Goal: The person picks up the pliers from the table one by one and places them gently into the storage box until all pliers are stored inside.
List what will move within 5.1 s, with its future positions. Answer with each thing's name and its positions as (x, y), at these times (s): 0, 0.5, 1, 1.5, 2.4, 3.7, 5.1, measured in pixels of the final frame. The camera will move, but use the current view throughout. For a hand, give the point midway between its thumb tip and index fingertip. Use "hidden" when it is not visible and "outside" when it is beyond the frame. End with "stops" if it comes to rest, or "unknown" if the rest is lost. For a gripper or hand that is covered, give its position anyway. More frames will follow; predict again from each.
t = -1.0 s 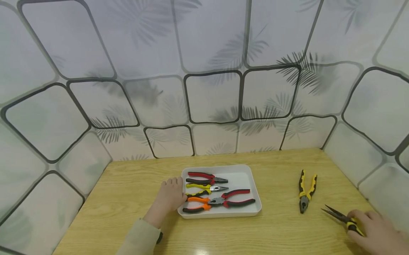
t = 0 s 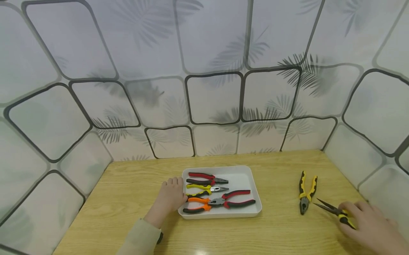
yellow and black needle-nose pliers: (342, 215) (337, 212) (333, 208) (328, 206) (316, 199) (297, 190) (281, 185)
right hand: (338, 218) (331, 213) (326, 208) (322, 205) (312, 198) (293, 192) (277, 186)

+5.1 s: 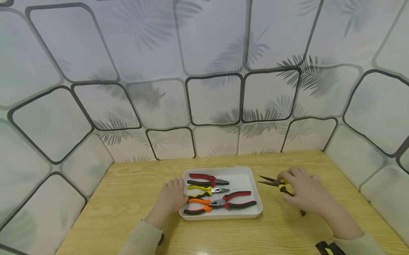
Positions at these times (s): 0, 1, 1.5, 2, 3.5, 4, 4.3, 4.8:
yellow and black needle-nose pliers: (282, 186) (272, 187) (266, 189) (261, 189) (250, 189) (247, 190) (246, 190) (243, 189)
right hand: (277, 186) (268, 188) (263, 190) (257, 191) (246, 191) (243, 191) stops

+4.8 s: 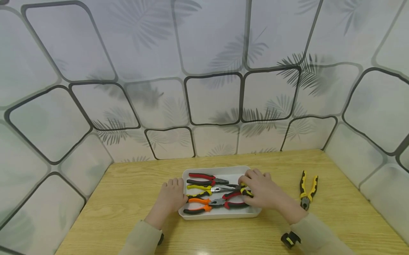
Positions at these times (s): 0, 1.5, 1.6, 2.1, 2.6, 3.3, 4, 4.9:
yellow and black needle-nose pliers: (243, 189) (230, 186) (230, 186) (226, 186) stops
right hand: (241, 191) (230, 188) (229, 188) (225, 189) (224, 188) (226, 188) (231, 187) (240, 185)

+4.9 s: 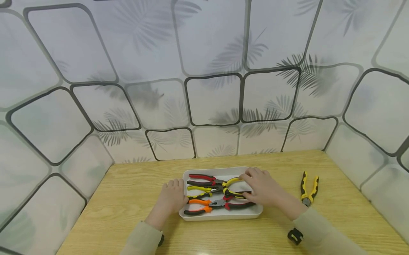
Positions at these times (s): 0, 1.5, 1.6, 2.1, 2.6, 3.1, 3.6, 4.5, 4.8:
right hand: (240, 186) (260, 184) (261, 183) (268, 181) (274, 181) (279, 182) (284, 184) (294, 184) (296, 185)

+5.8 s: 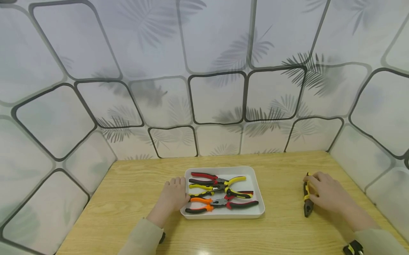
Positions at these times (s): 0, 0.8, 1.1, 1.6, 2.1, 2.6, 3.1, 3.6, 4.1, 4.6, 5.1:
yellow and black combination pliers: (308, 197) (307, 197) (308, 197) (307, 196) (306, 195) (309, 197) (311, 197) (308, 195) (305, 191) stops
right hand: (305, 187) (306, 188) (306, 190) (306, 191) (307, 195) (309, 197) (307, 197) (304, 197) (304, 193) (303, 191) (299, 189)

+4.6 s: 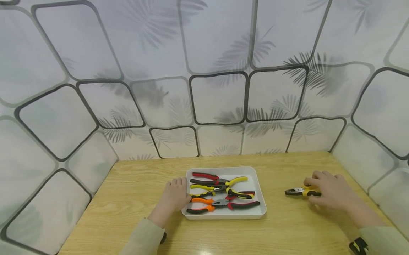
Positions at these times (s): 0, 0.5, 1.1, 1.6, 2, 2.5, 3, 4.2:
yellow and black combination pliers: (307, 191) (303, 190) (294, 186) (286, 184) (281, 183) (277, 182) (269, 180) (256, 179)
right hand: (305, 192) (301, 190) (291, 187) (284, 184) (280, 182) (276, 182) (269, 180) (256, 179)

